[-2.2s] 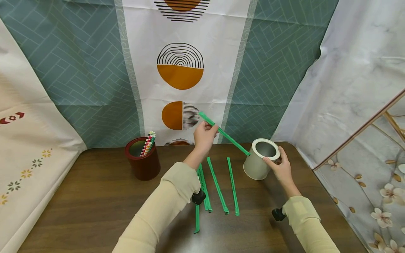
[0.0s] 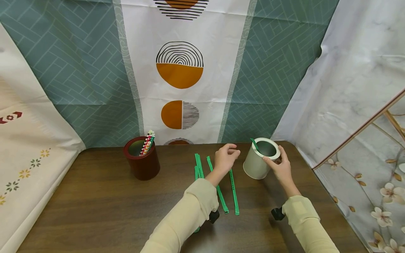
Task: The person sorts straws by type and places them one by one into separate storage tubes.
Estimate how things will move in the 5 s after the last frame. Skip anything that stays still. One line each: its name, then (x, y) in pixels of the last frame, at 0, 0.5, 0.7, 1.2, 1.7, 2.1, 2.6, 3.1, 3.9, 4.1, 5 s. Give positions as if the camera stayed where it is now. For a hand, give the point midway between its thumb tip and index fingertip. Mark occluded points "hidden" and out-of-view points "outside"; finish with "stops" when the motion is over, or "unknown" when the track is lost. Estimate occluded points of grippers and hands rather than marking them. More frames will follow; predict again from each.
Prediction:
green wrapped straw: (196, 174) (196, 174) (196, 174) (196, 174) (196, 174) (197, 200) (193, 199) (194, 199) (202, 183) (204, 180) (221, 152)
left hand: (237, 149) (220, 157) (213, 161) (199, 168) (196, 173) (195, 173) (193, 174) (194, 173) (200, 157) (201, 155) (208, 132)

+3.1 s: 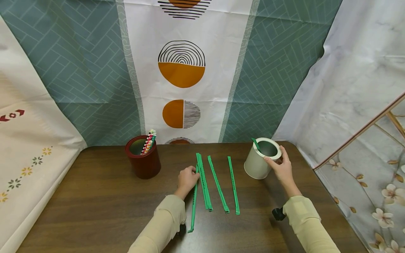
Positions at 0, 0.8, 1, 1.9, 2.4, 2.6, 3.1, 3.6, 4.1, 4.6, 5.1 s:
green wrapped straw: (195, 198) (203, 182) (205, 180) (222, 152) (232, 137) (235, 134) (238, 132) (247, 137) (252, 141) (256, 144) (256, 144)
left hand: (195, 173) (201, 157) (202, 154) (210, 132) (217, 121) (219, 120) (226, 122) (238, 126) (243, 134) (247, 140) (240, 146)

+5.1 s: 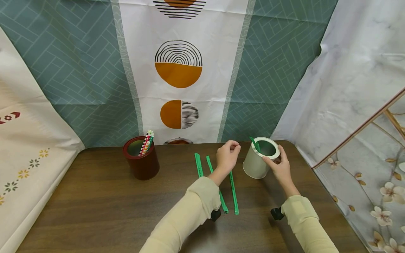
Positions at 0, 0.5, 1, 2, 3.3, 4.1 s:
green wrapped straw: (198, 167) (198, 167) (198, 167) (198, 167) (199, 187) (197, 188)
left hand: (238, 146) (224, 151) (212, 159) (197, 168) (196, 169) (193, 170)

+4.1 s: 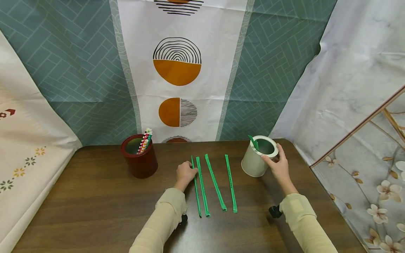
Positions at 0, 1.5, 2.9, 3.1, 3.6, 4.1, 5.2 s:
green wrapped straw: (196, 187) (207, 160) (237, 131) (239, 132) (245, 138) (252, 144) (254, 143)
left hand: (192, 169) (198, 142) (226, 123) (229, 125) (236, 131) (242, 139) (218, 154)

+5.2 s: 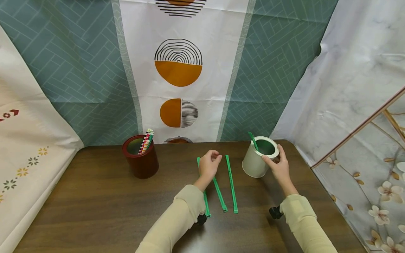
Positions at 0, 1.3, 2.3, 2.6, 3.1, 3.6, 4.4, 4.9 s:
green wrapped straw: (206, 199) (204, 188) (201, 189) (201, 189) (200, 184) (206, 173) (220, 152) (225, 135)
left hand: (219, 155) (202, 170) (200, 170) (199, 170) (198, 165) (202, 154) (212, 135) (214, 121)

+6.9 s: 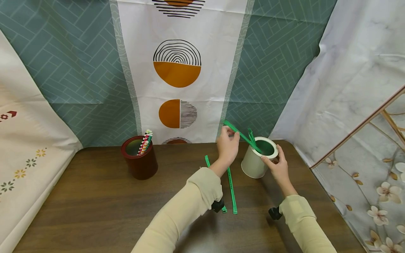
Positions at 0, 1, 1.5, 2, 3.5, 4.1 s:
green wrapped straw: (244, 137) (253, 142) stops
green wrapped straw: (208, 162) (208, 162) (208, 162) (208, 162) (210, 185) (206, 186)
left hand: (235, 132) (239, 141) (227, 152) (220, 164) (210, 174) (207, 176)

